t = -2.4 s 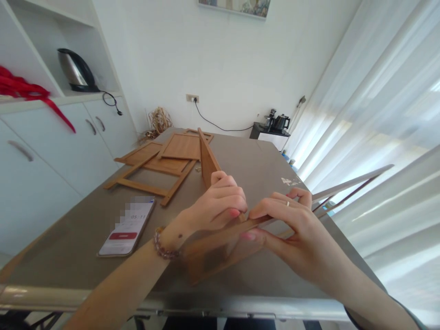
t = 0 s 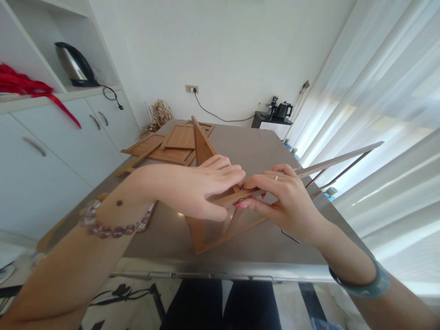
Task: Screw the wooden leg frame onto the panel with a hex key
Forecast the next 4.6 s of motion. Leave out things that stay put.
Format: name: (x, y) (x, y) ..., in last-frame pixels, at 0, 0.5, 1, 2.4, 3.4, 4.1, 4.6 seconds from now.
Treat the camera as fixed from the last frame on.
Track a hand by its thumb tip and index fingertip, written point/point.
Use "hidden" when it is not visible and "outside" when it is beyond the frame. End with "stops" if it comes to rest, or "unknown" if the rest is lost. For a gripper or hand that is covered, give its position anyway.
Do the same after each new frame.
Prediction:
wooden leg frame: (300, 173) (306, 178) (304, 182) (309, 182) (313, 178) (318, 180) (315, 181)
wooden panel: (203, 154) (213, 155) (220, 157) (223, 159) (218, 153) (207, 156) (207, 154)
metal hex key: (291, 237) (291, 237) (291, 237) (291, 237) (294, 234) (278, 224) (252, 209)
right hand: (238, 204)/(247, 195) (241, 202)/(247, 195) (235, 198)/(234, 192) (230, 202)/(231, 185) (288, 235)/(294, 233) (291, 232)/(284, 238) (255, 216)/(253, 221)

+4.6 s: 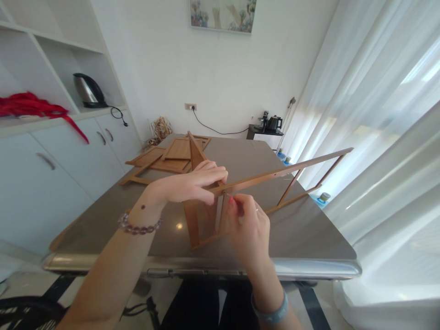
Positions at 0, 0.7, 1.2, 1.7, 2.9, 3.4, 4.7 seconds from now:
wooden leg frame: (276, 174) (270, 172) (269, 172) (268, 173) (267, 173) stops
metal hex key: (229, 195) (225, 194) (224, 196) (228, 196) (227, 193) (241, 187) (225, 196)
right hand: (233, 202)/(232, 207) (227, 198)/(228, 212) (227, 192)/(222, 208) (226, 198)/(228, 205) (238, 195)/(234, 199) (229, 196)/(247, 183) (230, 195)/(233, 195)

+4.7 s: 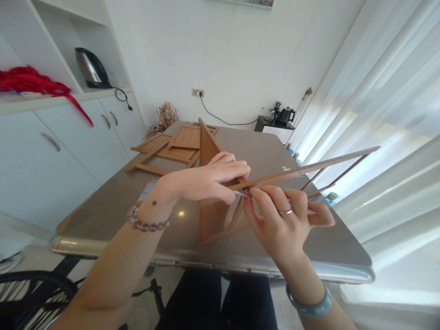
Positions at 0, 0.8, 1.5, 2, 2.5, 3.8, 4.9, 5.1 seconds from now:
wooden panel: (208, 150) (207, 150) (208, 150) (208, 151) (209, 151) (216, 151) (219, 149) (222, 149)
left hand: (238, 198)/(235, 189) (239, 198)/(234, 189) (235, 199)/(233, 187) (233, 198)/(235, 187) (232, 197)/(234, 187) (232, 198)/(236, 187) stops
right hand: (250, 194)/(254, 194) (247, 194)/(250, 202) (243, 196)/(238, 215) (249, 199)/(250, 207) (251, 198)/(250, 198) (254, 198)/(245, 205) (254, 205)/(240, 208) (250, 202)/(237, 205)

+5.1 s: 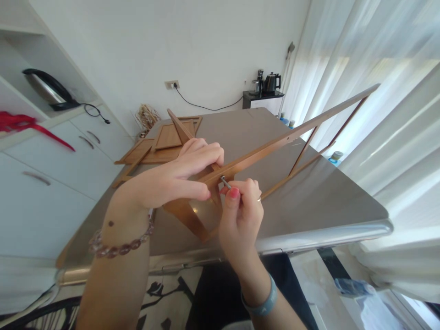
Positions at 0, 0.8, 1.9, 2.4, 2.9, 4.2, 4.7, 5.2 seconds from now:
wooden leg frame: (287, 138) (286, 139) (280, 137) (278, 136) (279, 136) (283, 137) (287, 138) (288, 140)
wooden panel: (184, 136) (187, 135) (173, 140) (169, 139) (169, 138) (174, 139) (182, 136) (188, 136)
metal hex key: (227, 184) (225, 182) (231, 183) (237, 162) (216, 191) (228, 183) (227, 182) (222, 179)
left hand: (208, 190)/(210, 175) (208, 189)/(210, 176) (211, 189)/(213, 176) (214, 189)/(210, 180) (223, 188)/(206, 180) (212, 191)/(212, 177) (205, 187)/(209, 176) (206, 186)/(206, 177)
right hand: (233, 189)/(220, 197) (228, 188)/(219, 198) (241, 172)/(241, 195) (229, 173)/(242, 193) (221, 191)/(220, 188) (224, 190)/(224, 203) (224, 183)/(225, 197) (224, 184)/(226, 197)

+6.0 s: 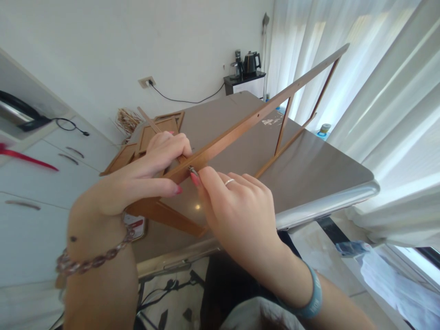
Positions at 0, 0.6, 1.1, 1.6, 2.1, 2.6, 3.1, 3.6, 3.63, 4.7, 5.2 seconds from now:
wooden leg frame: (258, 115) (259, 116) (259, 115) (252, 112) (235, 113) stops
wooden panel: (155, 129) (161, 130) (157, 130) (141, 131) (127, 136) (126, 138) (119, 142) (128, 138) (128, 138) (129, 137) (126, 139)
metal hex key: (195, 171) (224, 169) (218, 162) (210, 173) (208, 178) (210, 177) (216, 178) (226, 168) (226, 169) (234, 151) (226, 183)
small metal screw: (192, 170) (189, 170) (189, 170) (194, 171) (198, 166) (201, 165) (201, 164) (201, 167) stops
right hand: (199, 177)/(210, 196) (228, 175)/(221, 195) (227, 167)/(217, 179) (199, 171)/(207, 178) (197, 167)/(203, 181) (201, 166)/(207, 182) (200, 165)/(210, 176) (196, 167)/(215, 167) (196, 167)/(216, 168) (228, 151)/(231, 137) (244, 189)/(241, 183)

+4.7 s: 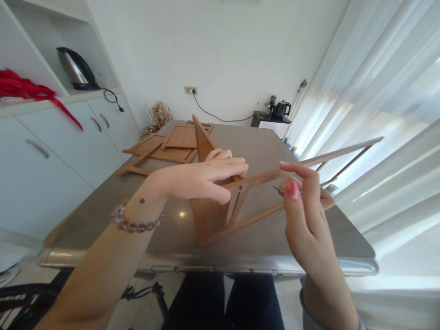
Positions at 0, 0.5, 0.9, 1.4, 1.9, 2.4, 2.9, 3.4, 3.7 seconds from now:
wooden leg frame: (297, 165) (296, 166) (300, 167) (314, 165) (306, 163) (304, 161) (301, 161) (297, 161) (295, 161)
wooden panel: (204, 148) (200, 147) (197, 146) stops
metal hex key: (279, 190) (263, 212) (260, 208) (256, 202) (251, 196) stops
right hand: (279, 189)/(277, 177) (275, 222)/(283, 219) (275, 232)/(259, 228) (269, 209)/(269, 205) (267, 198)/(267, 201) (269, 193)/(265, 201) (271, 195)/(264, 202) (265, 200)/(264, 193) (260, 201)/(266, 194)

